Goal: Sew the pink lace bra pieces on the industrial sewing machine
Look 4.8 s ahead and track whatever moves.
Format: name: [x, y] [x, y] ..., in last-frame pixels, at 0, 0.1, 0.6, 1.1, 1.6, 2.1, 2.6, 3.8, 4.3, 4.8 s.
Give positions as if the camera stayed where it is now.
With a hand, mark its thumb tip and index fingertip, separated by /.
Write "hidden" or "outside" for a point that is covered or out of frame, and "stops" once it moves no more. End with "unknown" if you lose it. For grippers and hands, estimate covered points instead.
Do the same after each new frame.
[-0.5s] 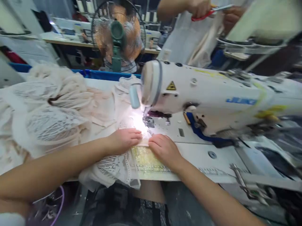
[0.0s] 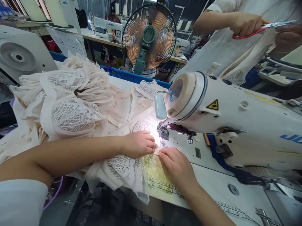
pink lace bra piece: [127, 157] [128, 156] [132, 149] [134, 143] [130, 147] [134, 143] [142, 156] [145, 154] [146, 153] [149, 145]
left hand: [151, 153]/[153, 153] [152, 151]/[156, 152] [153, 141]/[153, 143] [154, 132]/[152, 133] [149, 143]/[147, 143] [151, 132]/[147, 129] [146, 145]/[150, 142] [157, 141]/[153, 136] [153, 137]/[151, 136] [146, 158]/[151, 136]
right hand: [163, 157]/[160, 156] [163, 155]/[159, 154] [165, 156]/[159, 147] [165, 157]/[159, 147] [167, 158]/[163, 153] [146, 162]/[143, 155] [157, 158]/[152, 151] [163, 152]/[156, 145] [162, 150]/[158, 150] [162, 153]/[158, 153]

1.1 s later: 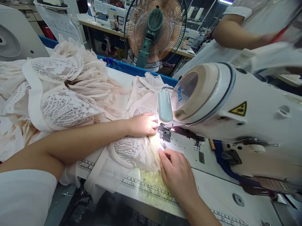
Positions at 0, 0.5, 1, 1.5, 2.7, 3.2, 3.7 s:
pink lace bra piece: [132, 143] [127, 149] [132, 145] [140, 158] [144, 156] [144, 155] [148, 147]
left hand: [155, 133]/[152, 133] [149, 145]/[147, 145] [151, 133]/[147, 130] [145, 147]/[149, 143] [157, 143]/[154, 137] [153, 138]/[151, 137] [144, 162]/[151, 137]
right hand: [166, 161]/[160, 150] [168, 163]/[163, 157] [144, 168]/[141, 158] [156, 162]/[151, 153] [163, 155]/[156, 146] [163, 153]/[157, 152] [163, 157]/[157, 155]

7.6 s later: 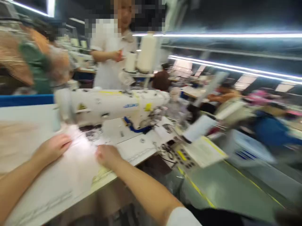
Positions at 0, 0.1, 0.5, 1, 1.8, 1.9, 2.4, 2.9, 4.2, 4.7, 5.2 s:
pink lace bra piece: [75, 160] [81, 158] [79, 156] [80, 155] [76, 161] [77, 161] [64, 172] [62, 170] hidden hidden [71, 157]
right hand: [96, 157]/[99, 158] [97, 155]/[99, 157] [96, 158]/[99, 159] [96, 160]/[99, 158] [96, 160]/[100, 159] [96, 160]/[99, 159] [96, 161]/[100, 161] [81, 153]/[84, 155] unknown

